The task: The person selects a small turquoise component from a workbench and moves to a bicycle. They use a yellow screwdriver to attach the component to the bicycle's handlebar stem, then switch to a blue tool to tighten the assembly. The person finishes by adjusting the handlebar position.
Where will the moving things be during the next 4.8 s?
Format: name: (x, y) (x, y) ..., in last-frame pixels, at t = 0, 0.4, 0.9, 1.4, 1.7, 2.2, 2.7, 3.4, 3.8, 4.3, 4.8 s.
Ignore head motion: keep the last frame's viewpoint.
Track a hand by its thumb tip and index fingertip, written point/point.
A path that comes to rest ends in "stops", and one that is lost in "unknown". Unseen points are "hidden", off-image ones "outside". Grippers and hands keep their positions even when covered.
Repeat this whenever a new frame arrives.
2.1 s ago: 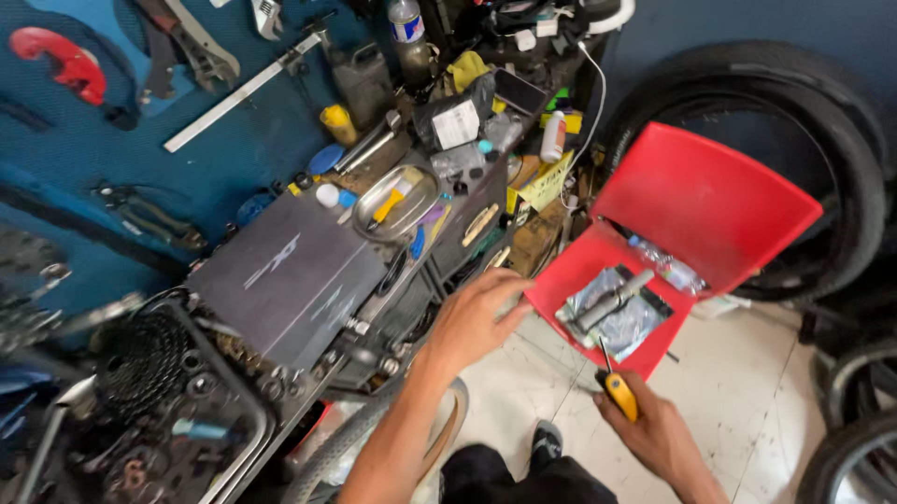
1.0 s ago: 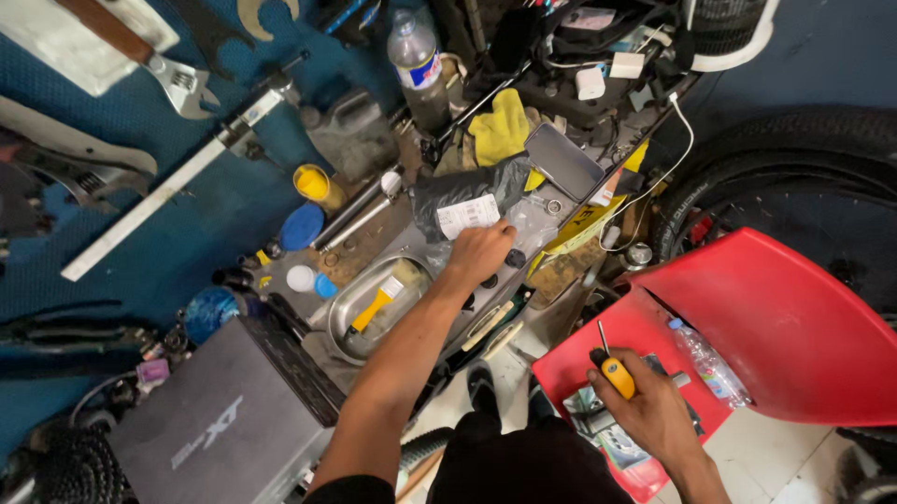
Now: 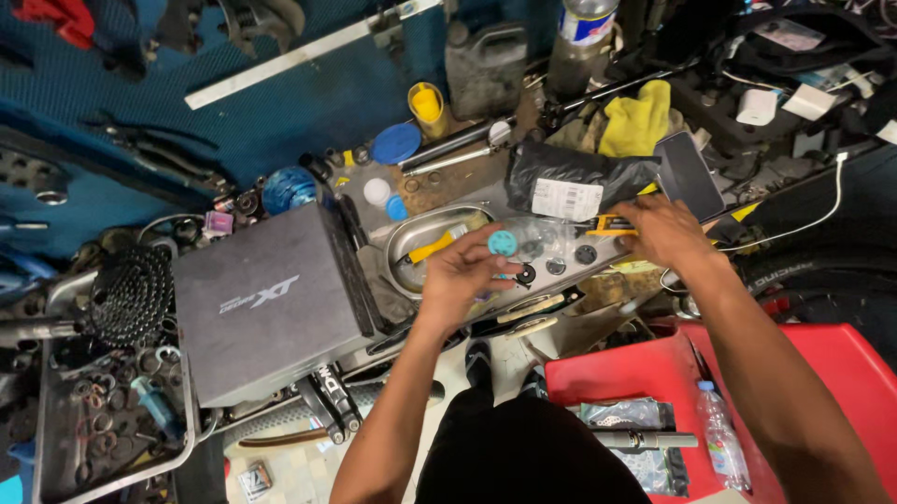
small turquoise round cap: (502, 244) (457, 253) (462, 267) (438, 267) (436, 263) (439, 259) (436, 257) stops
yellow-handled hex driver: (617, 224) (606, 208) stops
small clear plastic bag: (544, 235) (544, 235) (475, 234) (448, 171) (440, 183) (405, 181) (412, 181) (383, 179) (373, 179) (396, 221) (392, 230)
left hand: (498, 263)/(500, 229) (464, 263)/(463, 236) (484, 279)/(481, 256) (476, 282)/(475, 251) (477, 279)/(476, 246) (476, 280)/(477, 247) (474, 278)/(475, 245) stops
right hand: (621, 243)/(614, 211) (605, 233)/(624, 212) (543, 233)/(546, 220) (547, 169)/(563, 161) (558, 186)/(569, 169) (569, 185)/(568, 172) (583, 191)/(583, 178) (582, 187)/(581, 176) (587, 186)/(585, 172) (570, 231)/(565, 219) (548, 220)/(545, 202)

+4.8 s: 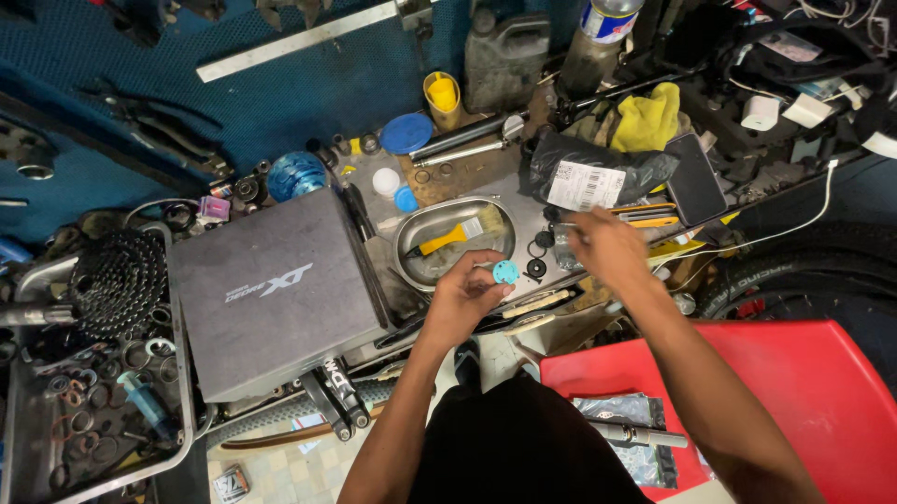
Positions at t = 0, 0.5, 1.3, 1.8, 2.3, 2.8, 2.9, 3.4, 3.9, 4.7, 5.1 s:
small turquoise round cap: (505, 272) (506, 272) (502, 279) (495, 282) (501, 282) (503, 252) (502, 251) (502, 260) (493, 250) (428, 272) (330, 322)
yellow-handled hex driver: (646, 216) (646, 216) (646, 216) (646, 216) (646, 216) (646, 216) (646, 216) (646, 216) (646, 216) (577, 170) (492, 127)
small clear plastic bag: (568, 246) (612, 255) stops
left hand: (507, 290)/(501, 261) (510, 291)/(504, 260) (508, 298)/(500, 267) (503, 299)/(494, 269) (507, 298)/(501, 269) (491, 254)/(508, 251) (494, 253)/(527, 254) (494, 262)/(507, 269) (490, 249)/(497, 256) (422, 269)/(425, 288) (321, 326)/(332, 341)
right hand: (570, 234)/(565, 217) (571, 242)/(555, 227) (554, 238)/(555, 232) (564, 234)/(559, 229) (601, 225)/(605, 217) (537, 267)/(538, 255) (512, 294)/(509, 281) (504, 305)/(501, 286) (541, 286)/(537, 271) (586, 192)/(576, 160) (508, 149)/(508, 117)

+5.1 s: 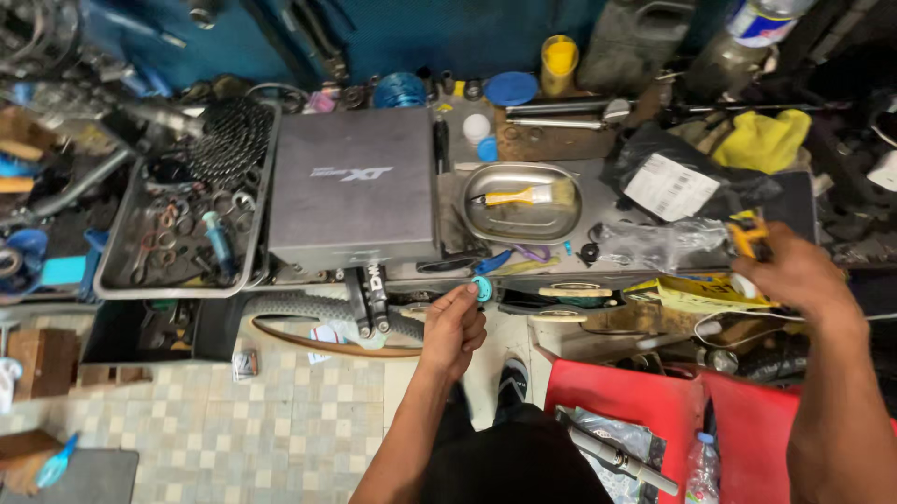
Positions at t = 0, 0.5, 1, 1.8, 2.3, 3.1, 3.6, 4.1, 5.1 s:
small turquoise round cap: (481, 288) (347, 231) (93, 308) outside outside hidden hidden hidden hidden
yellow-handled hex driver: (747, 238) (431, 173) (60, 268) outside outside hidden hidden hidden hidden
left hand: (472, 286)/(470, 304) (336, 237)/(348, 246) (89, 321)/(108, 317) outside outside outside unknown
right hand: (741, 268)/(766, 239) (430, 199)/(413, 176) (116, 310)/(78, 292) outside outside unknown

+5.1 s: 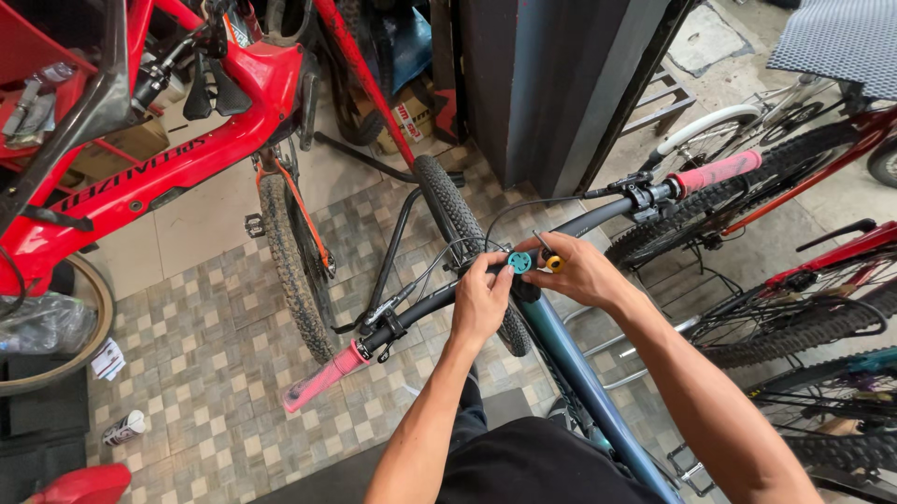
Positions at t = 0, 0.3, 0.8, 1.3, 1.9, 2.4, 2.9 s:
right hand: (525, 279)/(520, 249) (523, 267)/(515, 248) (524, 256)/(523, 254) (527, 255)/(525, 253) (527, 257)/(525, 255) (528, 259)/(526, 257) (528, 265)/(525, 257)

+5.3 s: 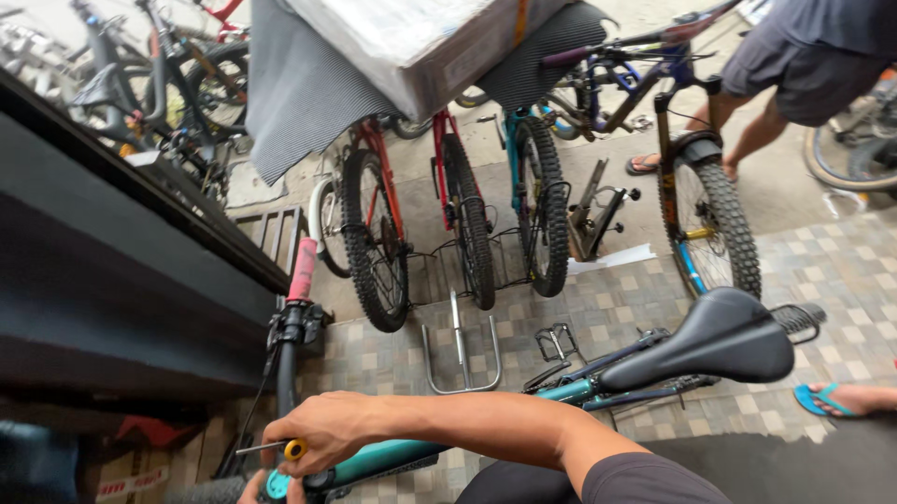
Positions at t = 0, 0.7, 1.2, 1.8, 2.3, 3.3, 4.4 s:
small turquoise round cap: (278, 484) (286, 486) (298, 447) (302, 444) (308, 453) outside hidden
yellow-handled hex driver: (292, 449) (298, 465) (306, 410) (315, 404) (338, 364) outside hidden
left hand: (281, 457)/(255, 460) (308, 478)/(272, 478) (313, 445)/(280, 445) (319, 441)/(288, 446) (337, 446)/(308, 444) outside unknown
right hand: (285, 475)/(272, 459) (297, 483)/(277, 468) (297, 439)/(285, 427) (306, 432)/(299, 419) (329, 387)/(314, 374) outside unknown

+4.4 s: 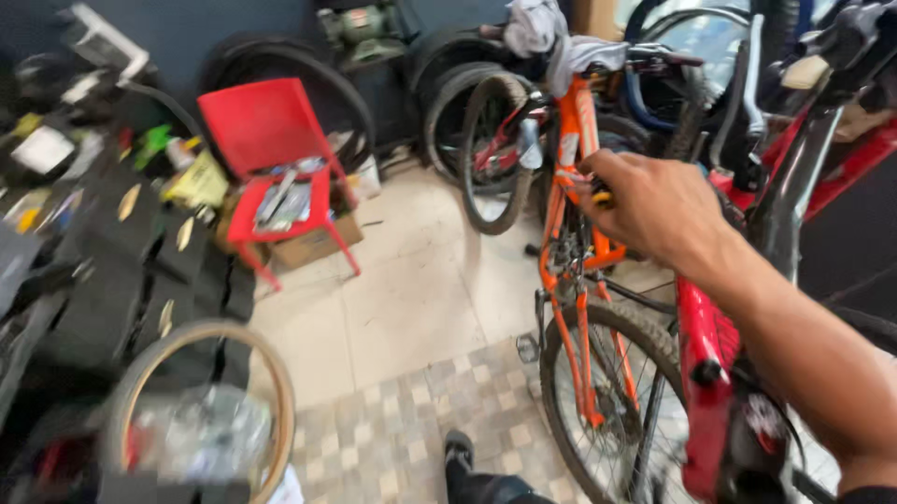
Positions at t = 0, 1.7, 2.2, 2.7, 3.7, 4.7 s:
yellow-handled hex driver: (600, 195) outside outside outside (467, 340) outside
grey cloth rag: (544, 34) outside outside outside hidden hidden
left hand: (419, 422)/(422, 418) outside unknown
right hand: (578, 188)/(591, 171) outside outside outside (476, 305)/(503, 318) outside

